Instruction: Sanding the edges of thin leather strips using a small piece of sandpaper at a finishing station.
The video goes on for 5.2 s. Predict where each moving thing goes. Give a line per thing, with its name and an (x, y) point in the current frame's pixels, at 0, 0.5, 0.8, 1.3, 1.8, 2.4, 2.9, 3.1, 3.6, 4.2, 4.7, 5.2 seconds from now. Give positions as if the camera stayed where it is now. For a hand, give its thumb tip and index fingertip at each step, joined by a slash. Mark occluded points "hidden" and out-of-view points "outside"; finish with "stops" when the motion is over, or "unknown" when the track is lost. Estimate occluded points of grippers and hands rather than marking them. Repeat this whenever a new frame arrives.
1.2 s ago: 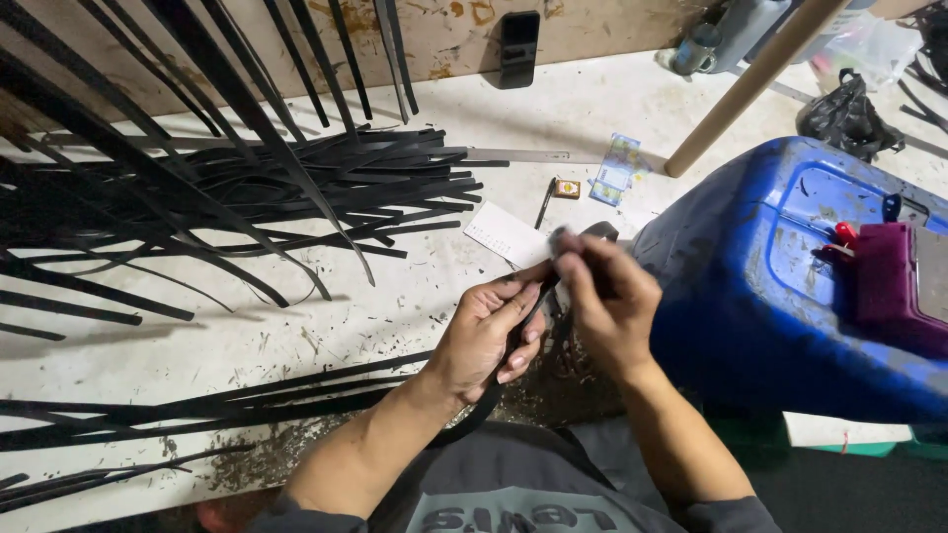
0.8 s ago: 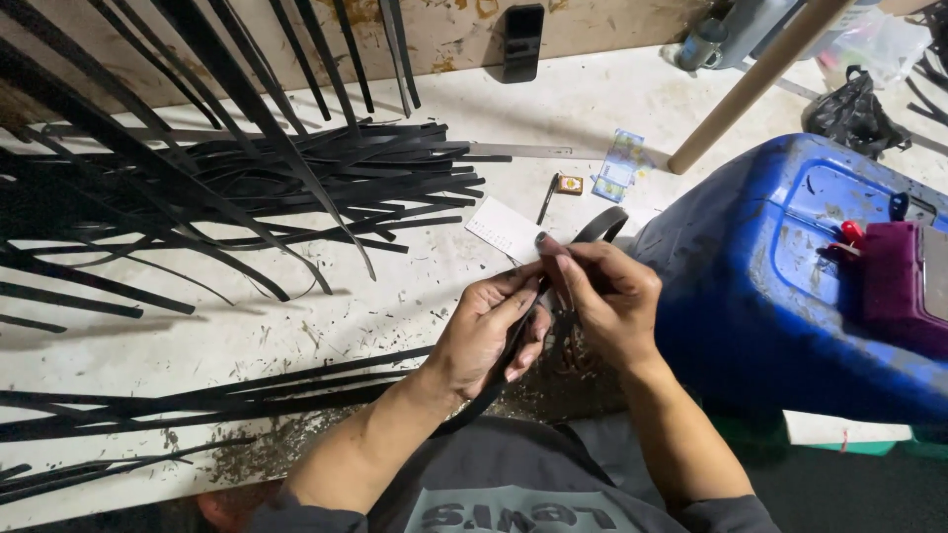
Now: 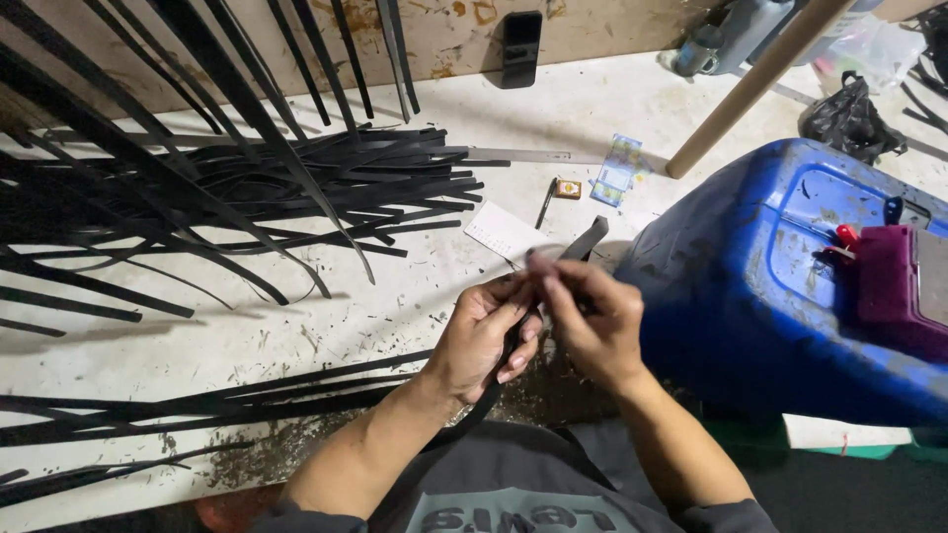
black leather strip: (584, 243) (586, 239) (587, 241) (580, 234) (607, 226) (595, 224) (618, 209) (604, 218) (617, 212) stops
maroon sandpaper roll: (542, 275) (532, 280) (531, 290) (546, 282) (582, 260) (556, 279) (593, 247) (562, 288) (582, 263) (547, 303) (569, 269) (533, 305)
right hand: (548, 265)/(545, 257) (537, 268)/(539, 258) (525, 275)/(529, 264) (551, 270)/(548, 265) (563, 254)/(560, 247) (558, 262)/(554, 260) (584, 236)/(579, 237) (568, 257)/(562, 257) (579, 246)/(572, 249) (551, 275)/(550, 272) (568, 254)/(564, 257) (537, 284)/(538, 285)

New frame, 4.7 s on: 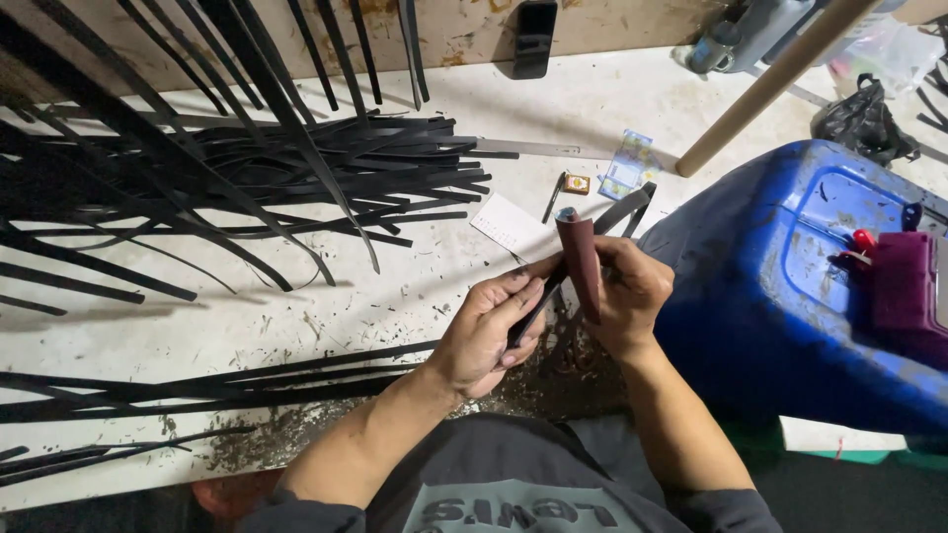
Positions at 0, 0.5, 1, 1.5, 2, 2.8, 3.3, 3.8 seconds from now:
black leather strip: (637, 200) (633, 203) (612, 185) (587, 199) (538, 240) (578, 220) (593, 228) (607, 239)
maroon sandpaper roll: (581, 264) (542, 299) (558, 275) (550, 278) (583, 220) (547, 286) (531, 291) hidden
left hand: (539, 282)/(566, 270) (538, 271)/(565, 282) (535, 267)/(559, 255) (528, 264)/(547, 227) (497, 259)/(519, 233) (479, 238)/(498, 207) (514, 246)/(526, 222) (554, 268)/(553, 251)
right hand: (581, 249)/(575, 251) (548, 279)/(548, 279) (556, 275)/(556, 278) (551, 273)/(554, 276) (596, 213)/(589, 208) (548, 272)/(538, 250) (551, 254)/(533, 241) (602, 279)/(612, 290)

